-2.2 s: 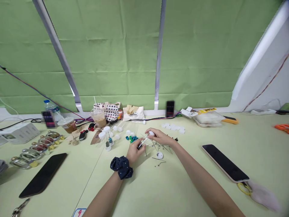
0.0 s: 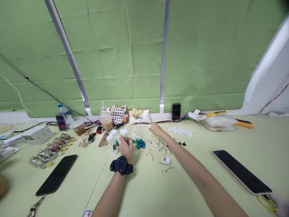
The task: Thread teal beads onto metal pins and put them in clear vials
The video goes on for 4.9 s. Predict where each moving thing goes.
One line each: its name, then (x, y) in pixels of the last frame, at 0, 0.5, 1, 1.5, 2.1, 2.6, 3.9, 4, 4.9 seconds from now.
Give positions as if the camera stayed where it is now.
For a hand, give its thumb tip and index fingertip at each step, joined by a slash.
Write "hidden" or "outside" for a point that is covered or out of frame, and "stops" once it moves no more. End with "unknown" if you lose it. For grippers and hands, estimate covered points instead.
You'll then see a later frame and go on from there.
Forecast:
empty clear vial: (150, 124) (148, 123) (153, 122) (149, 147) (139, 143) (137, 144) hidden hidden hidden
teal bead: hidden hidden hidden hidden hidden (143, 145) (146, 142) (144, 141) (149, 145)
left hand: (130, 139)/(124, 133) (128, 138)/(125, 132) (129, 138)/(127, 133) (151, 147)/(150, 141) (142, 143)/(139, 138) (139, 141)/(136, 135) (147, 145)/(149, 140) (146, 144)/(147, 139) (152, 148)/(151, 143)
right hand: (150, 128)/(149, 124) (148, 129)/(147, 125) (156, 128)/(157, 124) (150, 153)/(149, 147) (160, 146)/(159, 146) (143, 148)/(144, 146) (150, 145)/(149, 144) (149, 149)/(149, 149) (155, 135)/(155, 136)

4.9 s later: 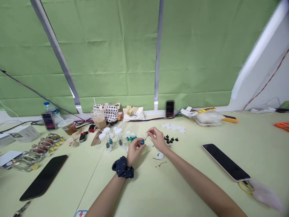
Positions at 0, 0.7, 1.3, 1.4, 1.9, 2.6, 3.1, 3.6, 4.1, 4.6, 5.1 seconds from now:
right hand: (149, 132)/(148, 133) (146, 138)/(144, 140) (145, 141)/(143, 141) (145, 140)/(143, 140) (159, 149)/(158, 150) (168, 144)/(166, 145) (167, 146)/(164, 148) (162, 147)/(160, 150) (160, 146)/(160, 146) (165, 143)/(162, 145) (162, 161)/(157, 162)

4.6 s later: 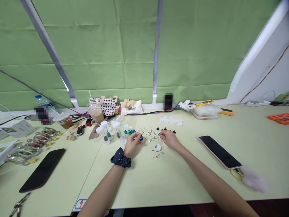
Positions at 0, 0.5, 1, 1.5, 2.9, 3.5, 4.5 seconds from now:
teal bead: (141, 138) (142, 138) (142, 138) (142, 137) (141, 138) (143, 138) (148, 142)
small metal hex key: (154, 150) (154, 150) (154, 150) hidden hidden (151, 143) (151, 142)
left hand: (142, 134)/(142, 136) (141, 135)/(142, 136) (141, 135)/(142, 136) (141, 135)/(142, 136) (142, 135)/(142, 136) (143, 135)/(144, 136) (148, 142)/(148, 140)
right hand: (162, 136)/(159, 138) (159, 153)/(154, 153) (163, 162)/(159, 164) (160, 158)/(158, 160) (159, 158)/(152, 158) (153, 146)/(148, 145) (153, 143)/(149, 142)

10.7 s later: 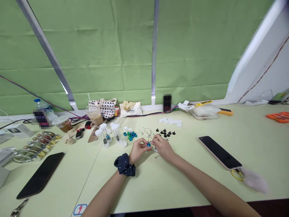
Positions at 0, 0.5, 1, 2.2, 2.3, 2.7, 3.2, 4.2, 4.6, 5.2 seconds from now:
teal bead: (149, 145) (148, 145) (147, 142) (142, 138) (139, 136) (142, 137) (142, 137) (149, 143) stops
bent metal pin: (149, 140) (149, 140) (146, 138) (143, 135) (141, 134) (144, 139) (146, 141) hidden hidden hidden
small metal hex key: (151, 144) (151, 144) (151, 142) (151, 142) (150, 145) (147, 158) stops
small black stopper: hidden hidden hidden hidden hidden (164, 137) (165, 136) (153, 144) stops
left hand: (152, 148)/(148, 145) (152, 148)/(148, 145) (150, 146)/(147, 143) (145, 140)/(143, 138) (142, 138)/(141, 136) (141, 137)/(142, 136) (141, 138)/(142, 135) (149, 145)/(148, 142) (148, 144)/(148, 142) (148, 143)/(148, 142)
right hand: (153, 142)/(153, 145) (153, 142)/(152, 145) (154, 141)/(153, 143) (153, 142)/(153, 144) (150, 147)/(151, 150) (159, 137)/(158, 137) (165, 133)/(166, 136) (151, 146)/(153, 146) (151, 147)/(151, 147) (151, 145)/(151, 143)

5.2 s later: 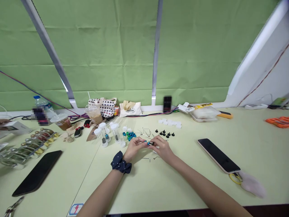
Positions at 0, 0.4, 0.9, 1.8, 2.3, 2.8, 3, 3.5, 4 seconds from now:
teal bead: (149, 143) (147, 142) (147, 143) (147, 143) (147, 143) (144, 140) (144, 139) (146, 141) (146, 142)
small black stopper: (152, 143) (150, 142) (150, 143) (151, 143) (150, 143) (148, 140) (148, 139) (149, 141) (150, 142)
left hand: (147, 144)/(146, 142) (146, 144)/(144, 142) (147, 145)/(145, 142) (146, 144)/(146, 141) (146, 145)/(146, 142) (143, 141)/(143, 138) (142, 140)/(141, 137) (145, 142)/(144, 139) (145, 143)/(145, 140)
right hand: (150, 146)/(149, 144) (151, 145)/(149, 142) (152, 141)/(152, 140) (152, 140)/(152, 148) (151, 141)/(152, 148) (160, 132)/(148, 140) (161, 132)/(149, 138) (156, 136)/(149, 146) (152, 144)/(147, 140)

